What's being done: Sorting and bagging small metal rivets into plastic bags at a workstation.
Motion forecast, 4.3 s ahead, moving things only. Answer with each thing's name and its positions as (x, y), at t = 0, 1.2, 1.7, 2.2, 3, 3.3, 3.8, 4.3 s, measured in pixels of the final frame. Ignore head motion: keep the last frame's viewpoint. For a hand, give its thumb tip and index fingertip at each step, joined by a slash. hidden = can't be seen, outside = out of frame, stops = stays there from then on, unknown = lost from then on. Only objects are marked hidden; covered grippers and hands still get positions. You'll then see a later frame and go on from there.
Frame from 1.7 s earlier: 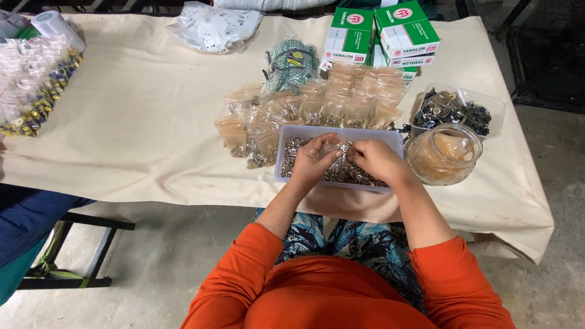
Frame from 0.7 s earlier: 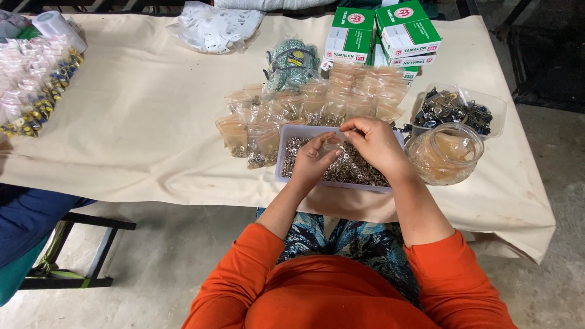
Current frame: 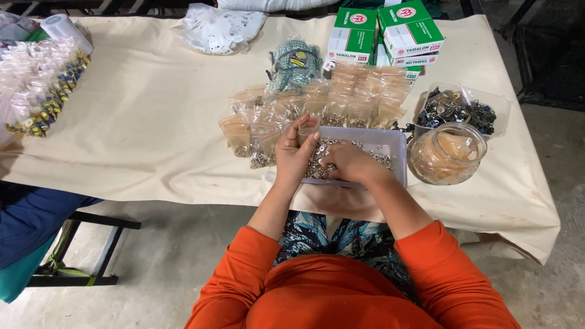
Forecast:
small clear plastic zip bag: (308, 131) (329, 147) stops
left hand: (318, 134)/(307, 113) (340, 153)/(333, 131) stops
right hand: (330, 176)/(326, 172) (359, 158)/(355, 158) (352, 136)/(346, 130) (340, 138)/(334, 132) (355, 161)/(354, 160) (359, 141)/(356, 138) (345, 138)/(341, 131) (349, 137)/(344, 136)

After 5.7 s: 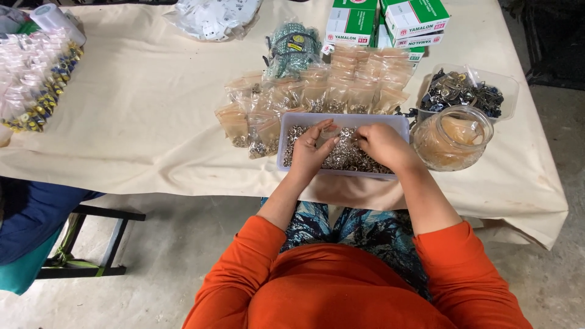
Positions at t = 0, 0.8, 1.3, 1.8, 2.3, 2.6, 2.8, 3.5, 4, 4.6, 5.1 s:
right hand: (359, 146)/(357, 144) (342, 122)/(338, 112) (341, 125)/(335, 115) (351, 159)/(354, 154) (351, 127)/(349, 118) (344, 129)/(340, 120) (344, 128)/(342, 118) (344, 124)/(339, 119) (361, 163)/(359, 155) (354, 124)/(348, 118) (344, 124)/(337, 120)

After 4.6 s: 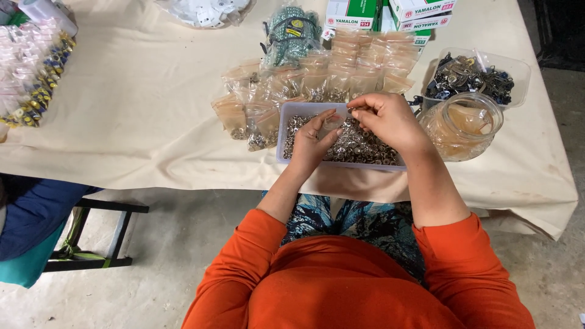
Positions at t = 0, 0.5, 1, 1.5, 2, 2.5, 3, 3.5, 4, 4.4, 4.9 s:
small clear plastic zip bag: (332, 125) (331, 126) (331, 127) (332, 124) (332, 124) (332, 125) (331, 127) (341, 134) (350, 138) (340, 154) (309, 219)
left hand: (343, 131)/(335, 110) (344, 131)/(337, 109) (343, 130)/(337, 110) (341, 129)/(334, 109) (342, 130)/(336, 109) (342, 131)/(336, 110) (343, 129)/(337, 109) (331, 125)/(331, 100) (357, 157)/(362, 139) (325, 152)/(332, 146) (262, 154)/(259, 134)
right hand: (356, 114)/(350, 108) (345, 114)/(338, 111) (339, 115)/(329, 111) (355, 156)/(352, 144) (363, 115)/(359, 113) (348, 114)/(344, 108) (339, 117)/(332, 112) (349, 123)/(347, 124) (360, 130)/(361, 129) (363, 146)/(362, 134) (341, 175)/(336, 175)

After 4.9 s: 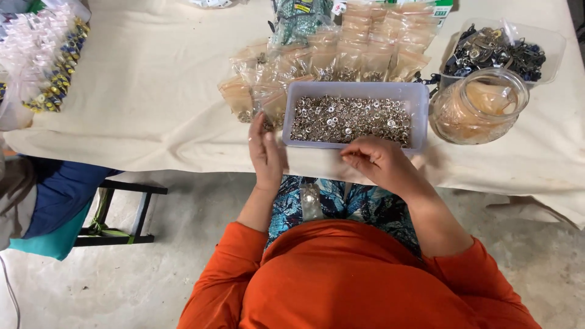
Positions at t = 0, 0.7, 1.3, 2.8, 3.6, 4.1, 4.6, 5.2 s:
small clear plastic zip bag: (311, 201) (318, 206) (317, 209) (307, 193) (335, 185) (326, 175) (310, 109) (339, 89)
handful of small metal rivets: hidden hidden hidden (332, 205) hidden hidden (347, 209) (372, 108)
left hand: (265, 135)/(262, 114) (324, 190)/(318, 176) (303, 214)/(320, 195) (308, 182)/(312, 183) (342, 184)/(348, 189) (343, 169)/(343, 183) (288, 103)/(300, 84) (318, 97)/(280, 76)
right hand: (345, 156)/(340, 157) (322, 204)/(319, 186) (323, 197)/(318, 194) (320, 193)/(321, 203) (317, 168)/(318, 180) (320, 166)/(323, 173) (346, 192)/(339, 199) (361, 84)/(365, 93)

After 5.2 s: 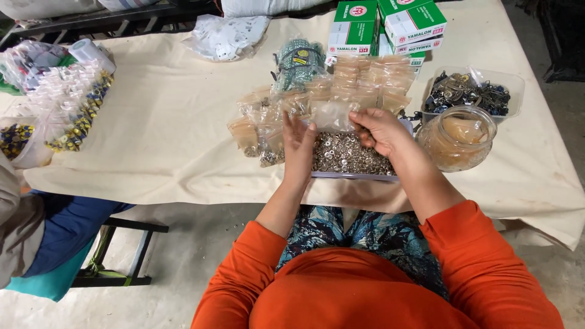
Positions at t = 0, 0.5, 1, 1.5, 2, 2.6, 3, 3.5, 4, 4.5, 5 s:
small clear plastic zip bag: (332, 116) (342, 133) (343, 127) (339, 130) (341, 130) (335, 130) (330, 126) (336, 131) stops
handful of small metal rivets: (362, 133) (364, 140) (370, 124) (354, 114) hidden hidden hidden hidden hidden hidden hidden
left hand: (314, 125)/(282, 110) (352, 153)/(347, 117) (345, 141)/(336, 121) (348, 141)/(342, 123) (349, 140)/(340, 122) (344, 137)/(334, 118) (341, 136)/(329, 117) (346, 142)/(337, 120) stops
right hand: (350, 114)/(355, 121) (348, 128)/(356, 133) (366, 120)/(361, 111) (352, 115)/(344, 112) (353, 116)/(337, 118) (344, 115)/(346, 115) (359, 167)/(355, 154) (359, 120)/(359, 111) (351, 116)/(347, 106) (351, 116)/(345, 110) (367, 160)/(369, 157)

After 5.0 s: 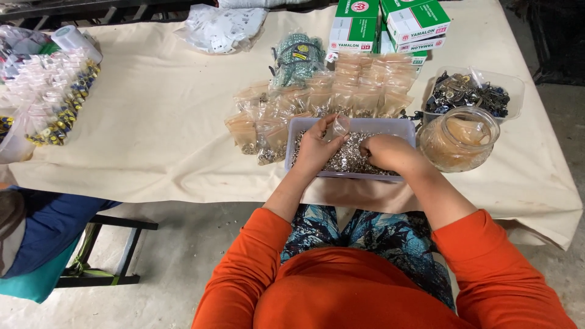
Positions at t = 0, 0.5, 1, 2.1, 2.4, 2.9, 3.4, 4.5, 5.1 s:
right hand: (369, 160)/(371, 157) (367, 115)/(364, 107) (355, 121)/(350, 117) (367, 119)/(363, 117) (356, 119)/(350, 116) (357, 143)/(351, 139) (359, 144)/(356, 144) (351, 123)/(343, 114) (364, 142)/(357, 138)

